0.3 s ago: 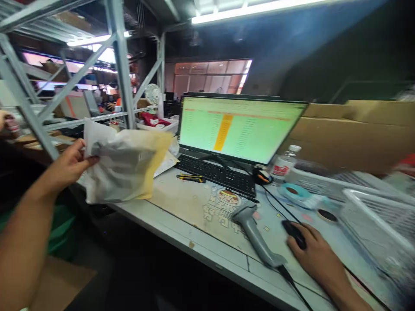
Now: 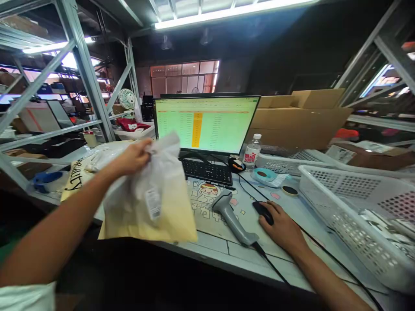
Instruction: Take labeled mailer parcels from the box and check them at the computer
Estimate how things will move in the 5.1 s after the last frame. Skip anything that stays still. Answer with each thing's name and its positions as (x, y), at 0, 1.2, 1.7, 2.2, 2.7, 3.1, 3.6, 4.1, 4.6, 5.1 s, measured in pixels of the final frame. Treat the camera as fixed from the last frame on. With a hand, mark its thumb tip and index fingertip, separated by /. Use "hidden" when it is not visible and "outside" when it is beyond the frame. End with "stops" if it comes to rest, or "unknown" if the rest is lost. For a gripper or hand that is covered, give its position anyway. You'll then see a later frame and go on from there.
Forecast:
white and yellow mailer parcel: (150, 194) (172, 210) stops
left hand: (149, 158)/(153, 154) (190, 253)/(193, 236) (194, 259)/(197, 239) (196, 263)/(201, 240) stops

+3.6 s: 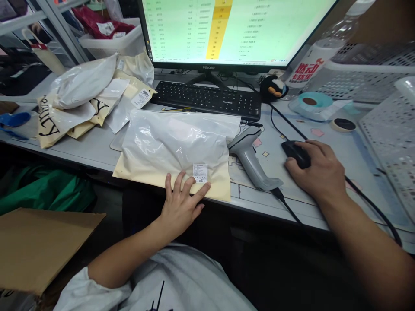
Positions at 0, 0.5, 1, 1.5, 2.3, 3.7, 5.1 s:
black computer mouse: (296, 154) (297, 154) (297, 154) (303, 151) (311, 153) stops
left hand: (201, 202)/(209, 185) (201, 202)/(209, 185) (201, 203)/(209, 185) (201, 203)/(210, 185) (209, 195)/(210, 182) (206, 193)/(209, 181) (204, 192)/(209, 181)
right hand: (287, 155)/(293, 143) (287, 155)/(294, 143) (287, 156)/(294, 142) (291, 155)/(296, 142) (299, 152)/(298, 138) stops

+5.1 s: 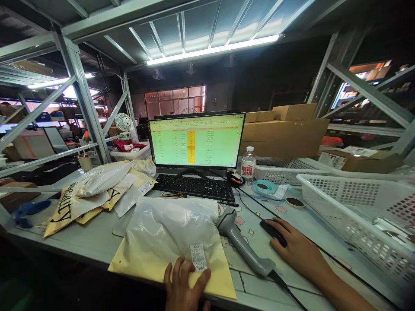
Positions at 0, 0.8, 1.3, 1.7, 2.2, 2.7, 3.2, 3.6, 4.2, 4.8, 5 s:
gray barcode scanner: (241, 244) (241, 244) (241, 244) (241, 244) (241, 244) (241, 244) (239, 232) (239, 268) (243, 234) (253, 251) (253, 251)
left hand: (207, 294)/(207, 270) (209, 296)/(207, 272) (211, 300)/(207, 271) (209, 299)/(207, 272) (208, 298)/(207, 271) (203, 299)/(207, 274) (203, 301)/(207, 271) (204, 310)/(208, 274) (212, 310)/(211, 274) (212, 306)/(210, 273) (211, 303)/(210, 273)
right hand: (273, 234)/(264, 221) (273, 234)/(264, 222) (273, 235)/(264, 222) (273, 235)/(265, 221) (272, 236)/(264, 221) (243, 235)/(245, 224) (235, 238)/(239, 230) (236, 307)/(257, 305) (240, 240)/(241, 230) (259, 228)/(261, 214) (271, 229)/(268, 215)

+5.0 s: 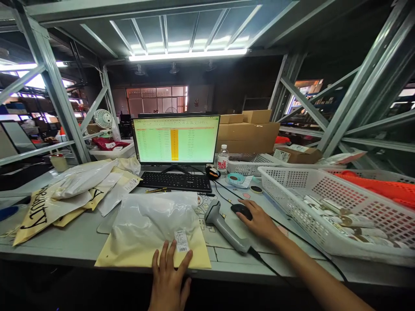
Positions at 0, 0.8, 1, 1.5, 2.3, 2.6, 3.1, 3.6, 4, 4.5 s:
left hand: (193, 275)/(191, 251) (192, 269)/(191, 253) (193, 270)/(191, 253) (189, 269)/(190, 253) (190, 269)/(190, 253) (188, 269)/(190, 253) (188, 269)/(190, 253) (192, 271)/(190, 253) (193, 271)/(191, 253) (179, 268)/(182, 241)

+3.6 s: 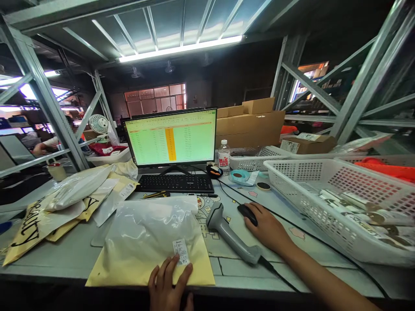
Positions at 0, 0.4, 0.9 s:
left hand: (193, 286)/(190, 266) (195, 287)/(191, 266) (177, 285)/(180, 254)

